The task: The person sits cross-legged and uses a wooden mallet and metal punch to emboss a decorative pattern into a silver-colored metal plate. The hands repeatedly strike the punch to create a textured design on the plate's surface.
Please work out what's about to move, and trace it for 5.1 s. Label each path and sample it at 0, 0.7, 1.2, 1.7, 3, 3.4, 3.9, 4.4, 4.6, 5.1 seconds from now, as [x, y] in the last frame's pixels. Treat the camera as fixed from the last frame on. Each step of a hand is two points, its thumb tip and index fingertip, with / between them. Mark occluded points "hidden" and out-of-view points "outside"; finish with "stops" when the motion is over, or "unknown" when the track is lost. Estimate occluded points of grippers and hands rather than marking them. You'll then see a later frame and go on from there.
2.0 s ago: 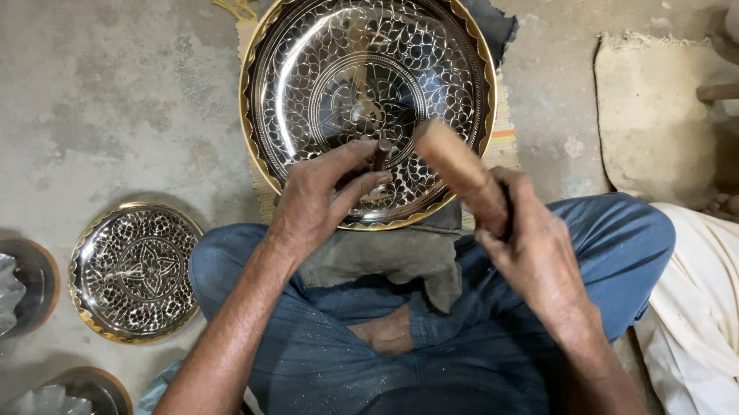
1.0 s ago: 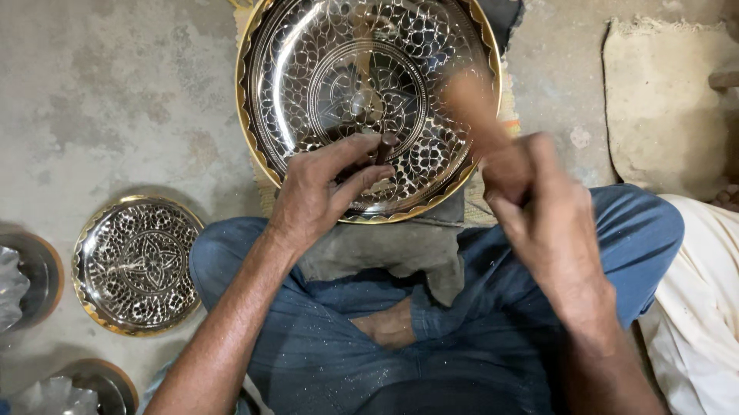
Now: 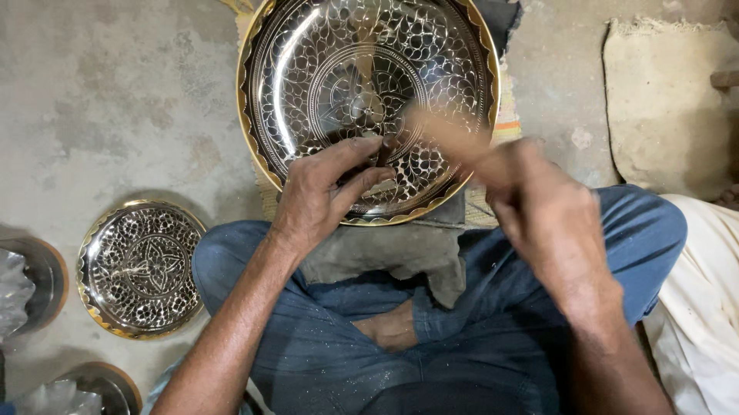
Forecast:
wooden mallet stick: [468, 150] [519, 131] [545, 110] [570, 142] [468, 170] [500, 132] [462, 146] [468, 135] [496, 107] [520, 111]
small metal punch: [385, 153] [385, 152] [388, 152] [390, 152] [385, 160] [347, 127] [371, 148] [376, 148] stops
left hand: [383, 176]/[379, 141] [384, 179]/[382, 143] [386, 179]/[384, 143] [386, 176]/[386, 140] [384, 178]/[384, 143] [368, 154]/[360, 120] [375, 169]/[368, 135] [377, 171]/[373, 137] stops
right hand: [499, 197]/[515, 166] [491, 179]/[521, 149] [493, 160]/[522, 131] [510, 159]/[537, 147] [499, 207]/[501, 172] [498, 182]/[526, 145] [490, 178]/[490, 128] [497, 175]/[507, 146] [496, 168]/[522, 131] [514, 157]/[546, 126]

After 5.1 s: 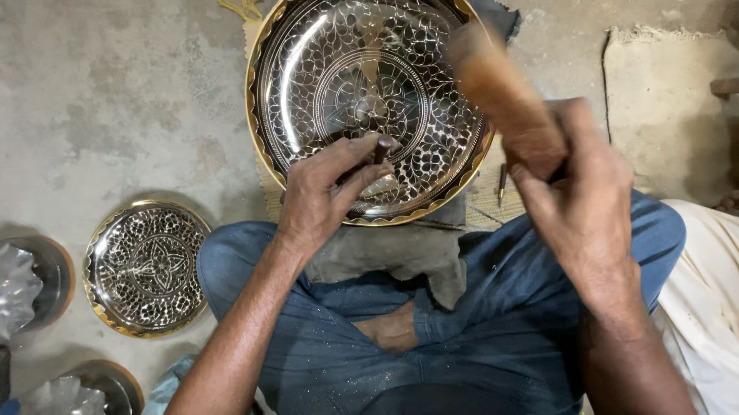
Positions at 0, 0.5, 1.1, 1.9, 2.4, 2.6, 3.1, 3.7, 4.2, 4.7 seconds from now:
wooden mallet stick: [520, 115] [627, 94] [515, 128] [464, 162] [468, 155] [462, 141] [470, 134] [476, 119] [464, 144] [465, 127]
right hand: [514, 160]/[545, 129] [543, 129]/[569, 114] [501, 162]/[527, 152] [494, 200]/[512, 170] [498, 189]/[498, 144] [492, 164]/[500, 129] [512, 154]/[514, 124] [505, 149]/[524, 121] [499, 151]/[501, 129] [500, 146]/[510, 122]

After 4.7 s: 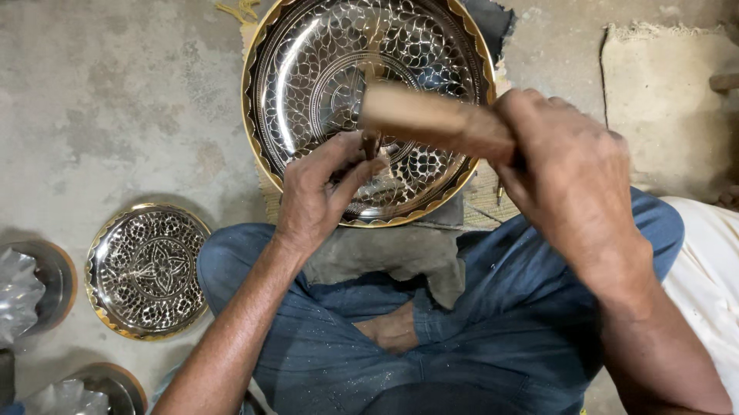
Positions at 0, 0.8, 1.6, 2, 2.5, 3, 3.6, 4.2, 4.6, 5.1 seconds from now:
wooden mallet stick: [462, 127] [466, 118] [496, 97] [467, 125] [486, 110] [498, 101] [462, 148] [467, 151] [477, 146] [467, 154]
right hand: [497, 146]/[507, 121] [487, 139]/[506, 115] [501, 143]/[522, 117] [494, 160]/[512, 138] [495, 163]/[517, 134] [494, 141]/[522, 118] [489, 175]/[495, 149] [500, 168]/[502, 143] [497, 174]/[505, 145] [497, 187]/[501, 144]

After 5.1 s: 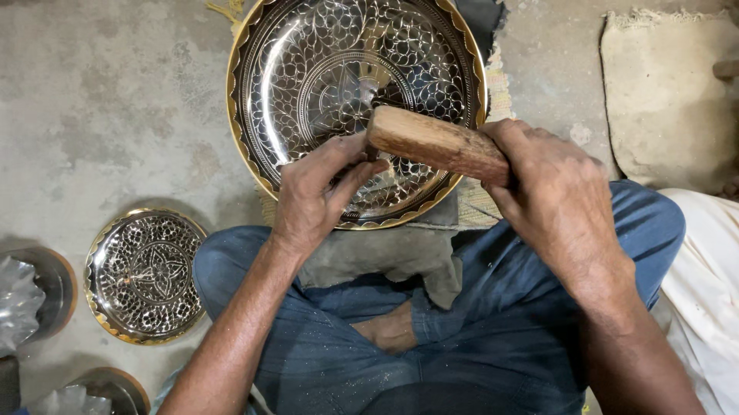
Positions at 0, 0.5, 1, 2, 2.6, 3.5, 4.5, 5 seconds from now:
wooden mallet stick: [462, 151] [498, 120] [471, 131] [468, 148] [469, 153] [474, 199] [494, 174] [462, 151]
left hand: [375, 170]/[373, 136] [377, 169]/[373, 137] [376, 167]/[372, 134] [376, 169]/[371, 135] [377, 173]/[372, 136] [381, 199]/[383, 157] [387, 171]/[374, 141] [373, 170]/[359, 145]
right hand: [493, 184]/[496, 140] [501, 143]/[524, 118] [495, 170]/[511, 138] [499, 144]/[503, 135] [508, 161]/[512, 140] [515, 226]/[515, 178] [489, 206]/[505, 177] [487, 160]/[478, 124]

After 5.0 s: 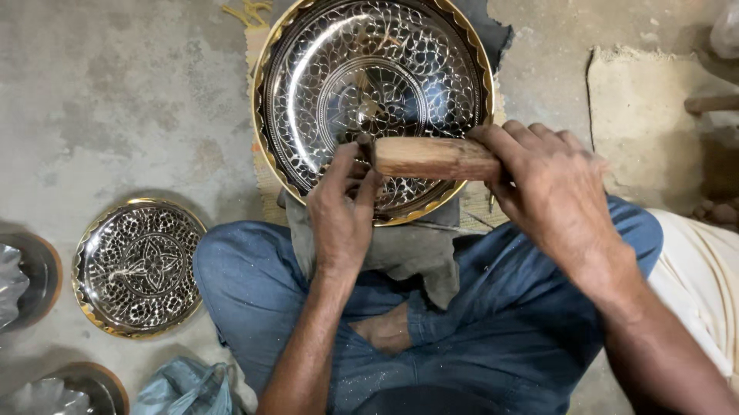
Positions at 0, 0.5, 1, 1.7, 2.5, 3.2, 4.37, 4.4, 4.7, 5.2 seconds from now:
wooden mallet stick: [464, 159] [462, 101] [454, 72] [461, 103] [479, 116] [475, 116] [472, 118] [465, 101] [464, 97] [492, 119]
right hand: [488, 168]/[481, 135] [488, 108]/[493, 87] [478, 118]/[490, 77] [486, 119]/[494, 88] [494, 122]/[500, 92] [498, 121]/[498, 96] [493, 135]/[504, 110] [492, 136]/[506, 114] [493, 140]/[505, 103] [506, 121]/[513, 93]

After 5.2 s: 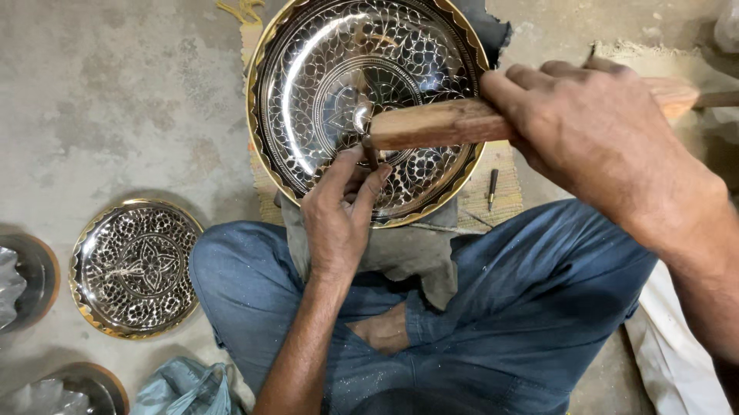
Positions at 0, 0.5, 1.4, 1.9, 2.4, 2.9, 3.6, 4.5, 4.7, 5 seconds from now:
wooden mallet stick: [491, 118] [478, 111] [461, 102] [472, 121] [469, 117] [483, 110] [482, 110] [456, 96] [455, 104] [477, 107]
right hand: [505, 120]/[512, 91] [504, 125]/[503, 87] [486, 125]/[498, 96] [488, 126]/[501, 106] [485, 132]/[480, 85] [497, 103]/[492, 84] [492, 112]/[500, 88] [487, 123]/[503, 79] [481, 119]/[489, 79] [484, 98]/[489, 82]

